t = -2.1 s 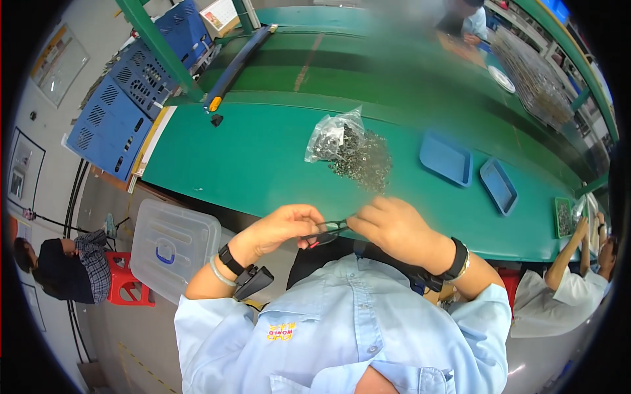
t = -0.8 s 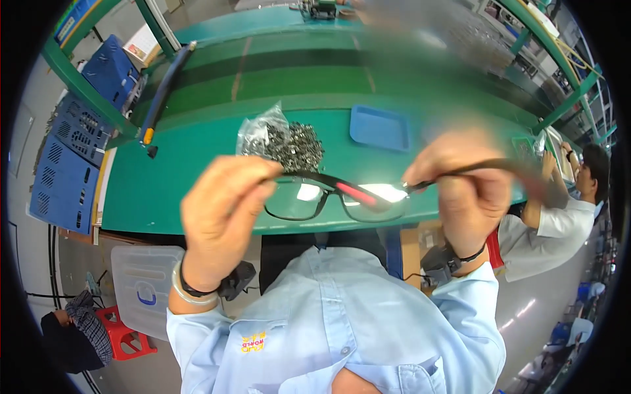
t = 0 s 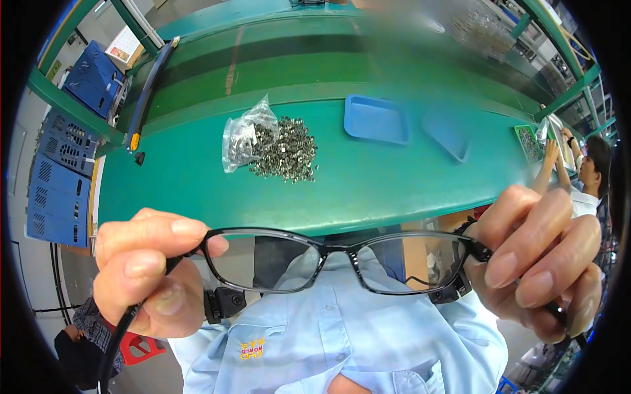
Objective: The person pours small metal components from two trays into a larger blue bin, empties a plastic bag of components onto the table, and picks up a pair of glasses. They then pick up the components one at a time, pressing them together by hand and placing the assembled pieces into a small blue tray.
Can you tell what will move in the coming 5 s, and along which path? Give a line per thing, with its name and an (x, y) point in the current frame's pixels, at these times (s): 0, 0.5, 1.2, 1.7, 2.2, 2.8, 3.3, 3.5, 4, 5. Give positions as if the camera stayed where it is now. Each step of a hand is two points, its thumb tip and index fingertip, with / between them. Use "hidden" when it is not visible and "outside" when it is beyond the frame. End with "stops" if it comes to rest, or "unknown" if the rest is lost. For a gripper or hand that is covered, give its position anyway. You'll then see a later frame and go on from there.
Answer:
black-framed glasses: (337, 256) (358, 315) hidden hidden hidden hidden hidden hidden hidden hidden
small blue tray: (377, 120) (377, 120) (377, 120) (377, 120) (377, 120) (377, 120) (362, 117) stops
small metal component: hidden (317, 164) (317, 164) (317, 164) (317, 164) (317, 164) (317, 164) (317, 164) (319, 166) (316, 182)
left hand: (175, 307)/(132, 250) outside/(114, 333) unknown
right hand: (542, 326)/(562, 298) (553, 339)/(573, 324) (538, 335)/(557, 327) (531, 328)/(552, 324) (421, 174)/(429, 162) (339, 154)/(337, 144) (362, 139)/(363, 130) (364, 148)/(364, 138) (325, 180)/(323, 171) (320, 195)/(323, 184)

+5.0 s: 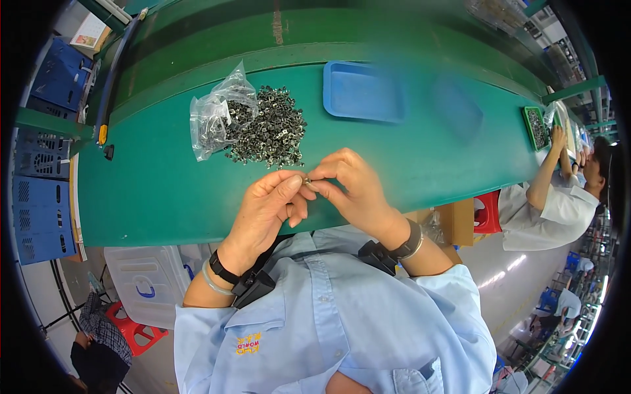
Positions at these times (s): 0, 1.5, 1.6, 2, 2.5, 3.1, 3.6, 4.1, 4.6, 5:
small metal component: (307, 180) (303, 181) (303, 181) (304, 182) (303, 180) (299, 182) (305, 185) (310, 181) (355, 102) (349, 107)
left hand: (296, 179)/(307, 180) (294, 178)/(299, 183) (294, 178)/(299, 183) (294, 179)/(298, 185) (290, 175)/(297, 181) (288, 179)/(296, 184) (296, 181)/(299, 186) (294, 173)/(304, 184) (254, 182)/(264, 179) (263, 184)/(273, 180)
right hand: (312, 186)/(315, 175) (309, 185)/(307, 174) (309, 184)/(307, 174) (309, 187)/(308, 176) (308, 187)/(311, 177) (306, 189)/(308, 181) (310, 189)/(312, 183) (315, 186)/(317, 180) (362, 106)/(366, 101) (312, 166)/(311, 161)

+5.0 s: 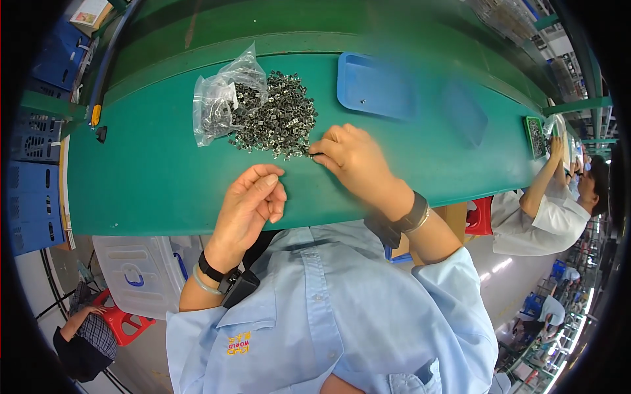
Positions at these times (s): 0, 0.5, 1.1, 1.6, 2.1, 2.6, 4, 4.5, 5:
small metal component: (312, 155) (311, 173) (310, 178) (313, 176) (314, 176) (316, 178) hidden hidden hidden
small metal component: hidden hidden hidden hidden hidden hidden (306, 148) (308, 158) (307, 174)
left hand: (269, 174)/(279, 171) (299, 167)/(308, 173) (301, 171)/(304, 178) (302, 168)/(305, 175) (300, 170)/(306, 177) (304, 173)/(307, 179) (270, 170)/(284, 174) (276, 171)/(288, 174) (297, 167)/(306, 174)
right hand: (320, 159)/(319, 153) (321, 179)/(322, 170) (316, 183)/(320, 177) (317, 180)/(320, 173) (318, 184)/(323, 174) (318, 185)/(323, 177) (314, 152)/(315, 146) (314, 163)/(316, 153) (314, 181)/(316, 168)

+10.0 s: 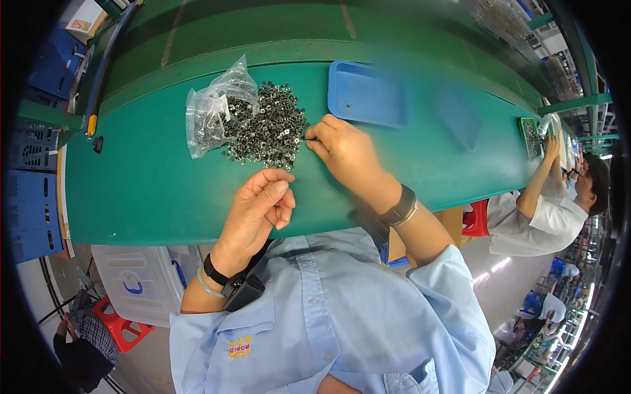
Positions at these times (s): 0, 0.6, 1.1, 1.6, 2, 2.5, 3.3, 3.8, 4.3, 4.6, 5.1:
small metal component: (306, 139) (303, 180) (304, 178) (304, 179) (306, 181) (309, 184) (307, 188) (338, 148) (364, 104) stops
small metal component: hidden hidden hidden hidden hidden hidden hidden hidden hidden (330, 144) (308, 151)
right hand: (314, 142)/(314, 136) (308, 185)/(307, 173) (309, 178)/(307, 170) (311, 183)/(312, 174) (311, 186)/(315, 177) (313, 188)/(316, 180) (311, 194)/(314, 187) (342, 152)/(345, 145) (317, 135)/(316, 127) (332, 144)/(331, 137) (315, 154)/(316, 145)

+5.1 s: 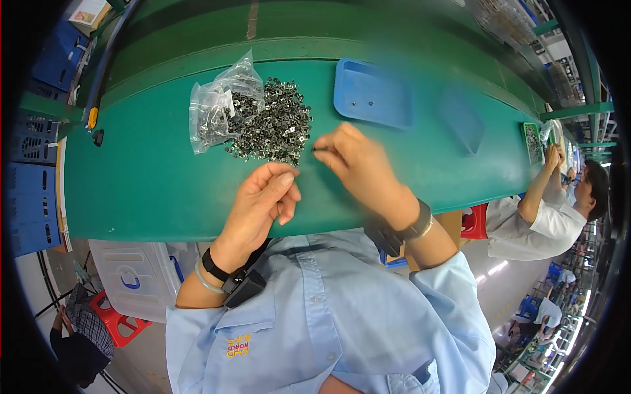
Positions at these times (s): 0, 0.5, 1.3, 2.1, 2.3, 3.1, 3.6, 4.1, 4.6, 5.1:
small metal component: (314, 149) (315, 175) (313, 177) (313, 179) (313, 185) (318, 183) (371, 105) (369, 113) stops
small metal component: hidden hidden hidden hidden hidden hidden hidden (316, 148) (323, 162) (321, 167)
left hand: (288, 174)/(296, 175) (303, 171)/(312, 173) (301, 171)/(309, 176) (300, 173)/(305, 178) (300, 176)/(307, 182) (299, 172)/(307, 181) (262, 177)/(273, 184) (283, 175)/(293, 177) (312, 157)/(321, 161) (310, 164)/(323, 170)
right hand: (321, 152)/(323, 143) (319, 182)/(321, 169) (318, 181)/(320, 172) (317, 185)/(321, 176) (318, 191)/(322, 183) (321, 188)/(326, 181) (368, 113)/(372, 106) (321, 151)/(323, 145) (328, 171)/(330, 158) (329, 174)/(332, 166)

